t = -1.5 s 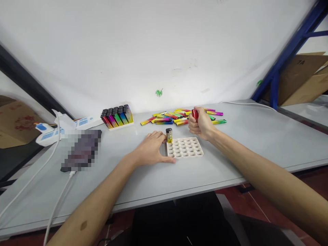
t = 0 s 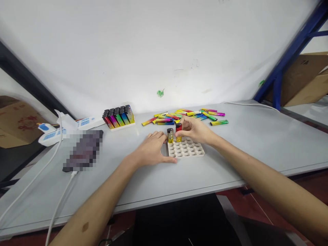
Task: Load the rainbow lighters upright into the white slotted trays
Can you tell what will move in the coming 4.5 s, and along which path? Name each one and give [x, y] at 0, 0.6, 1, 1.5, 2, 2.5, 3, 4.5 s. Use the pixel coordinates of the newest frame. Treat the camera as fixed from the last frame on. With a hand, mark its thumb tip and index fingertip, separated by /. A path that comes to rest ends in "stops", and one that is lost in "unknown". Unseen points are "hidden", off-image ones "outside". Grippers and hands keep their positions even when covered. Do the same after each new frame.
red and gold lighter: hidden hidden hidden [188, 122] [191, 123] [199, 112] [199, 113] [181, 132]
right hand: [175, 137]/[184, 129] [173, 135]/[182, 130] [174, 134]/[181, 134] [193, 125]/[192, 121] [192, 125]/[192, 125] [196, 102]/[196, 109] [198, 101]/[202, 116] [179, 124]/[183, 123]

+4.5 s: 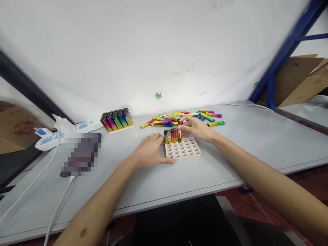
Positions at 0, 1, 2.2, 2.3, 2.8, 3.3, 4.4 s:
silver and gold lighter: hidden [190, 119] [195, 115] [196, 111] [199, 113] [200, 113] [186, 126]
right hand: [177, 127]/[181, 125] [188, 115]/[185, 123] [190, 108]/[193, 112] [189, 108]/[195, 112] [198, 103]/[203, 117] [198, 103]/[204, 118] [183, 122]/[185, 121]

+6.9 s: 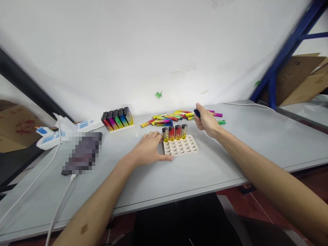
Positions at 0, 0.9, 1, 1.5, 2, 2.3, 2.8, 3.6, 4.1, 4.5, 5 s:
blue and gold lighter: [197, 113] [195, 116] [189, 119] [186, 127] stops
green and gold lighter: [221, 122] [221, 122] [221, 122] [221, 122] [212, 127] [208, 129] [202, 132] [193, 117] [195, 116] stops
right hand: [195, 103]/[200, 118] [193, 105]/[192, 117] [188, 109]/[187, 118] [182, 124]/[187, 123] [196, 108]/[194, 120] [196, 121]/[204, 128] [194, 124]/[201, 129] [190, 112]/[192, 121] unknown

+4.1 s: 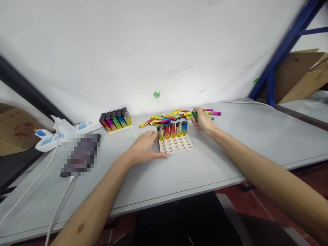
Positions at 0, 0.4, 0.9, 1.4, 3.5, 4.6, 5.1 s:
green and gold lighter: [193, 116] [195, 115] [194, 113] [183, 120] [161, 135] stops
green and gold lighter: hidden hidden hidden hidden [208, 113] [193, 117] [193, 116]
left hand: [170, 156]/[160, 143] [170, 156]/[160, 143] [170, 156]/[160, 143] [172, 156]/[161, 144] [169, 152]/[160, 137] [167, 142]/[159, 120] [172, 158]/[161, 126]

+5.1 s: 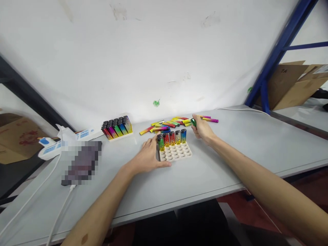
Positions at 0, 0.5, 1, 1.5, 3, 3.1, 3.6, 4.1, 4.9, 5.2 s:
green and gold lighter: [192, 124] [193, 122] [188, 122] [169, 142] stops
magenta and gold lighter: [211, 120] [211, 120] [211, 120] [211, 120] [204, 121] [205, 122] [205, 125] [205, 123] [193, 123] [194, 122]
left hand: [172, 165]/[161, 133] [172, 163]/[161, 134] [172, 163]/[162, 134] [173, 164]/[164, 136] [171, 163]/[163, 146] stops

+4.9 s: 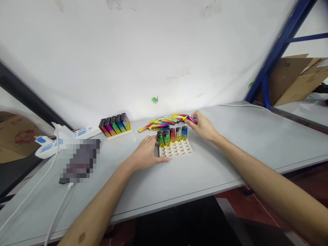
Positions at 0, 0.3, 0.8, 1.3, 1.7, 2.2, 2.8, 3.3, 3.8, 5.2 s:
magenta and gold lighter: [192, 120] [193, 119] [195, 118] [192, 119] [191, 119] [173, 137] stops
magenta and gold lighter: [204, 116] [204, 116] [204, 116] [204, 116] [204, 116] [204, 116] [204, 116] [205, 118] [206, 119] [197, 120]

